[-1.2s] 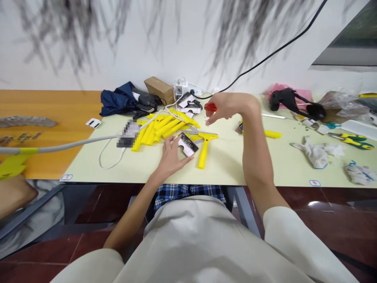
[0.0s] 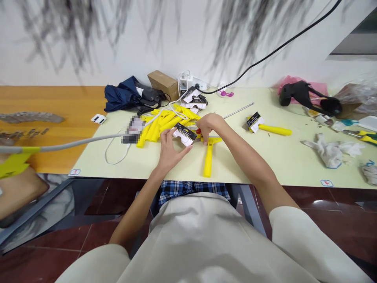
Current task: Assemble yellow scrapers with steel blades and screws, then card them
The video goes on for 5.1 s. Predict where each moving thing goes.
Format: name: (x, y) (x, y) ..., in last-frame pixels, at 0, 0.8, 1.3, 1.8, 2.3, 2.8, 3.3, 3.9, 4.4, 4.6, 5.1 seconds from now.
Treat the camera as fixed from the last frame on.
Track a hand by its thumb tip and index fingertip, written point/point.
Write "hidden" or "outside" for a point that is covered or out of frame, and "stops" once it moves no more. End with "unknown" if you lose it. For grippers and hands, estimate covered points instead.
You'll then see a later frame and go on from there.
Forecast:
red-handled screwdriver: (227, 116) (229, 112) (265, 81) (246, 86) (239, 89) (216, 108) (194, 115) (193, 116) (196, 114) (194, 116) (197, 114)
yellow scraper: (209, 154) (206, 140) (216, 110) (209, 119) (206, 122) (188, 134) (180, 144) (183, 156) (183, 155) (183, 159) (180, 156)
black-and-white card sleeve: (184, 134) (186, 134) (185, 135) (185, 135) (185, 134) (187, 134) (186, 138) (193, 145) (188, 136) (190, 138) (185, 131)
left hand: (191, 147)/(177, 129) (192, 148)/(176, 127) (192, 151)/(172, 127) (194, 155)/(170, 128) (194, 157)/(169, 127) (195, 157)/(169, 127) (196, 162)/(176, 126) (189, 146)/(192, 147) (189, 145)/(187, 140) (191, 147)/(189, 144) (187, 143)/(186, 136)
right hand: (206, 148)/(205, 136) (210, 126)/(214, 120) (229, 94)/(240, 88) (216, 102)/(226, 96) (212, 106)/(221, 99) (195, 116)/(199, 112) (184, 127)/(190, 121) (182, 127)/(187, 124) (183, 124)/(190, 121) (182, 126)/(191, 123) (179, 135)/(193, 122)

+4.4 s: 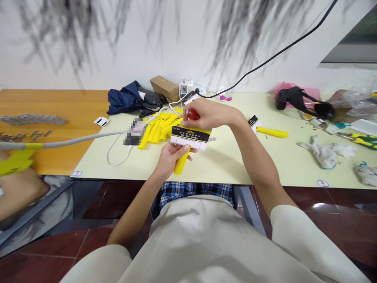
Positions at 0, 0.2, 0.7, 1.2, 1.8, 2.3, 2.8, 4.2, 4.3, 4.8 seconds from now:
red-handled screwdriver: (197, 116) (196, 119) (198, 117) (212, 109) (244, 94) (255, 99) (261, 103) (277, 125) (275, 126) (288, 124)
yellow scraper: (184, 156) (185, 159) (182, 156) (190, 150) (226, 138) (255, 130) (266, 133) (277, 148) stops
black-and-white card sleeve: (190, 138) (191, 140) (186, 132) (197, 128) (232, 116) (256, 118) (259, 125) (258, 141) stops
carded yellow scraper: (266, 131) (266, 131) (266, 131) (266, 131) (266, 131) (266, 131) hidden (271, 136) (269, 135) (275, 133)
left hand: (190, 146)/(189, 141) (193, 148)/(190, 146) (188, 144)/(187, 138) (196, 151)/(197, 145) (228, 149)/(224, 145) (261, 140)/(256, 135) unknown
right hand: (185, 126)/(192, 124) (184, 128)/(192, 125) (181, 136)/(194, 124) (194, 129)/(195, 119) (230, 111)/(230, 107) (249, 113)/(249, 110) (248, 117)/(253, 115) (259, 133)/(268, 132) (259, 136)/(267, 133) (278, 129)/(279, 129)

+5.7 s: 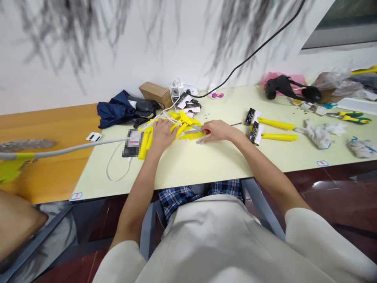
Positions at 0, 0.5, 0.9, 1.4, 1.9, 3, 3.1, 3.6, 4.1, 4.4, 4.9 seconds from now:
red-handled screwdriver: (221, 127) (226, 128) (228, 124) (225, 120) (231, 120) stops
yellow scraper handle: hidden (184, 129) (183, 138) (185, 142) (182, 141) (186, 144) (186, 143) (188, 143) (196, 147) stops
yellow clamp plate: (193, 137) (193, 137) (193, 137) (193, 137) (195, 137) (204, 124) (205, 122) (207, 118) (209, 119) (201, 127) (197, 128)
steel blade strip: (201, 141) (201, 141) (209, 138) (209, 137) hidden (215, 138) stops
left hand: (178, 128)/(176, 125) (191, 129)/(186, 121) (187, 121)/(188, 127) (188, 125)/(190, 128) (180, 120)/(185, 126) (184, 120)/(189, 128) (185, 121)/(188, 128) (189, 125)/(187, 127) (197, 131)/(196, 131) stops
right hand: (201, 143)/(205, 136) (202, 141)/(204, 139) (210, 136)/(207, 135) (223, 133)/(218, 135) (197, 140)/(196, 135) (205, 121)/(202, 118) (205, 119)/(204, 116) (208, 122)/(209, 110) (208, 120)/(215, 115) (202, 124)/(207, 124) (199, 129)/(202, 129)

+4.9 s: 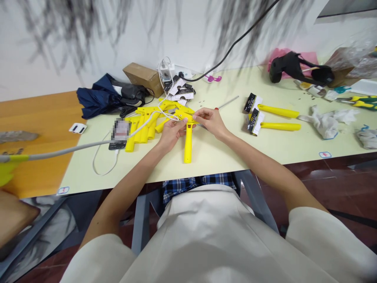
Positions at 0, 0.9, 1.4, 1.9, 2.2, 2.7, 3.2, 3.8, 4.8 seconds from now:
yellow scraper handle: (188, 138) (188, 140) (181, 132) (181, 134) (182, 135) (182, 135) (184, 137) (184, 137) (187, 133)
yellow clamp plate: (187, 116) (190, 120) (180, 111) (180, 113) (182, 114) (183, 116) (184, 117) (184, 118) (187, 113)
left hand: (189, 118)/(187, 119) (188, 118)/(186, 120) (176, 112)/(172, 114) (178, 114)/(173, 117) (179, 115)/(175, 117) (180, 116)/(176, 118) (186, 118)/(178, 120) (187, 118)/(180, 119) (189, 118)/(182, 110)
right hand: (190, 117)/(194, 118) (194, 113)/(195, 118) (191, 123)/(190, 122) (191, 125)/(189, 125) (193, 125)/(192, 125) (192, 122)/(190, 123) (189, 116)/(192, 118) (190, 120)/(191, 119) (190, 112)/(194, 115)

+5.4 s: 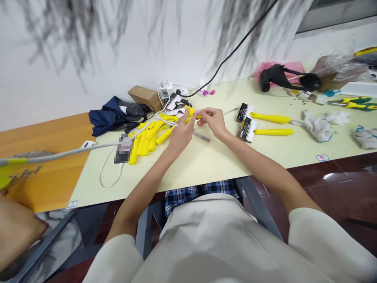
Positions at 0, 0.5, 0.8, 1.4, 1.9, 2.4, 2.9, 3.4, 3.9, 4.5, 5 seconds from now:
yellow scraper handle: (190, 116) (179, 129) (173, 132) (171, 133) (172, 134) (173, 134) (174, 135) stops
yellow clamp plate: (190, 111) (181, 111) (175, 114) (172, 116) (174, 117) (176, 115) (179, 116) (178, 116) (177, 116) (178, 117) (181, 119)
steel blade strip: (201, 137) (201, 137) (201, 137) (201, 137) (201, 137) (201, 137) (201, 137) (201, 137) (201, 137) (201, 136) (198, 116)
left hand: (197, 126)/(198, 114) (184, 118)/(177, 115) (175, 122)/(170, 118) (172, 123)/(166, 119) (174, 124)/(169, 119) (175, 124)/(170, 118) (177, 125)/(171, 118) (177, 126)/(172, 120) (175, 125)/(171, 118) (177, 125)/(172, 120) (178, 127)/(175, 122)
right hand: (194, 110)/(198, 115) (192, 121)/(192, 120) (193, 131)/(191, 131) (192, 125)/(192, 125) (194, 126)/(193, 126) (195, 125)/(194, 123) (196, 123)/(197, 124) (197, 117)/(195, 118) (203, 105)/(203, 105) (199, 140)/(204, 139) (193, 119)/(202, 122)

